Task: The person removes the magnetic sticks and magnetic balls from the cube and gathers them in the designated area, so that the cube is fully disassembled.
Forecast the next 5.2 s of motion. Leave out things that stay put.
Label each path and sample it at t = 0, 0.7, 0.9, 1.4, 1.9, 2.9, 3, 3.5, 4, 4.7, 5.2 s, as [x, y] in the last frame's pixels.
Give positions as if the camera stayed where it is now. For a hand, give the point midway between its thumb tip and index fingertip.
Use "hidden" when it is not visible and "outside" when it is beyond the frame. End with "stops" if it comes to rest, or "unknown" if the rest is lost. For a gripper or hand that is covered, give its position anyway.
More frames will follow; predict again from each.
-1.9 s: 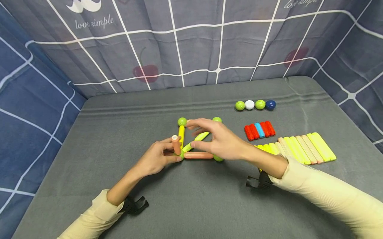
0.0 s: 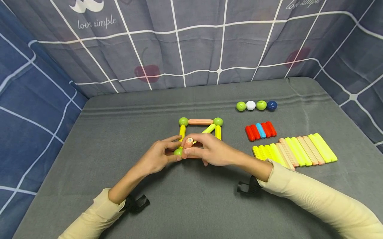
peach magnetic stick: [187, 147] [202, 144] [213, 145] [229, 142] [243, 141] [332, 139] [333, 141] [332, 146] [334, 146] stops
right hand: [182, 154] [194, 145] [206, 143] [224, 136] [240, 133] [328, 129] [330, 130] [330, 134] [324, 131] [234, 151] [215, 159]

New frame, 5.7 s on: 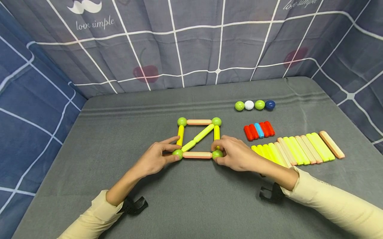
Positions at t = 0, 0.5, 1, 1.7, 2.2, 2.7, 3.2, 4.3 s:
green magnetic ball: [217, 155] [218, 157] [218, 157] [226, 150] [264, 111] [283, 105] [279, 107] [274, 104]
right hand: [214, 158] [215, 161] [214, 162] [222, 152] [262, 110] [283, 102] [279, 105] [252, 117]

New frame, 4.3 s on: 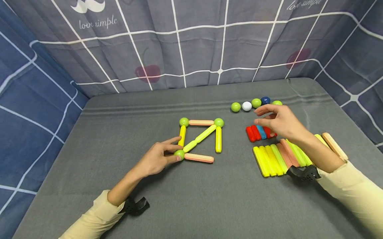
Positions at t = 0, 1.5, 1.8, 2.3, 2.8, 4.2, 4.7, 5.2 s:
yellow magnetic stick: [218, 140] [221, 141] [220, 142] [225, 141] [264, 138] hidden [337, 145] [337, 145]
right hand: [255, 118] [217, 138] [217, 138] [220, 136] [258, 130] unknown

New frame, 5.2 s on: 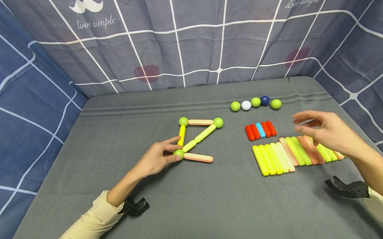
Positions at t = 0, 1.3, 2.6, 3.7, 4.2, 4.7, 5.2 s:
peach magnetic stick: [199, 157] [199, 157] [253, 158] [254, 160] [249, 157] stops
green magnetic ball: [178, 155] [179, 155] [179, 155] [184, 164] [184, 164] [189, 168] [189, 168]
short lime magnetic stick: [189, 146] [189, 146] [189, 146] [193, 154] stops
yellow magnetic stick: [181, 136] [181, 136] [181, 136] [184, 146] [183, 145] [184, 150] [184, 150]
peach magnetic stick: [201, 122] [201, 122] [201, 122] [201, 127] [199, 127] [196, 128] [195, 128]
green magnetic ball: [184, 121] [184, 121] [184, 121] [183, 129] [182, 129] [179, 133] [179, 134]
left hand: [180, 155] [181, 154] [181, 155] [187, 160] [186, 160] [187, 159] [184, 154]
right hand: [294, 125] [196, 159] [246, 152] [243, 146] [216, 129] [212, 128] [207, 132]

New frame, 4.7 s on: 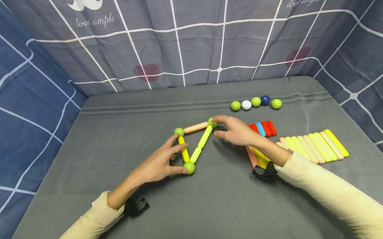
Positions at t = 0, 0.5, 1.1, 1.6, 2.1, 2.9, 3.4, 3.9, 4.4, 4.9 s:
green magnetic ball: [189, 168] [189, 168] [190, 169] [193, 172] [215, 169] [219, 167] [223, 163] [223, 162] [225, 163] [269, 108]
short lime magnetic stick: [196, 155] [196, 155] [196, 156] [198, 159] [210, 157] [212, 155] [213, 152] stops
yellow magnetic stick: [184, 149] [184, 150] [184, 152] [186, 154] [196, 160] [199, 160] [202, 161] stops
long lime magnetic stick: [205, 137] [205, 137] [203, 138] [204, 138] [202, 136] [200, 136] [198, 137] stops
peach magnetic stick: [196, 127] [195, 127] [194, 128] [194, 130] [187, 135] [186, 136] [183, 140] stops
green magnetic ball: [179, 133] [179, 133] [177, 134] [177, 138] [178, 150] [179, 154] [181, 159] stops
green magnetic ball: [212, 122] [211, 121] [210, 121] [209, 122] [195, 121] [192, 122] [186, 125] stops
left hand: [187, 159] [185, 154] [185, 155] [184, 154] [181, 154] [183, 156] [185, 163] stops
right hand: [212, 128] [208, 132] [198, 146] [195, 151] [198, 150] [201, 146] [208, 149] [219, 167] [221, 166] [266, 106]

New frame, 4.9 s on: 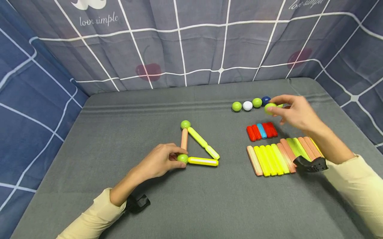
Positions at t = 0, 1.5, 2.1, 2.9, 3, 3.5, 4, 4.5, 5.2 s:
green magnetic ball: [271, 109] [288, 105] stops
short lime magnetic stick: [212, 153] [212, 153] [211, 152] [223, 142] [230, 136] [245, 132] stops
right hand: [268, 106] [255, 113] [208, 154] [220, 140] [227, 135] [242, 130] [242, 128] [215, 156] [200, 167]

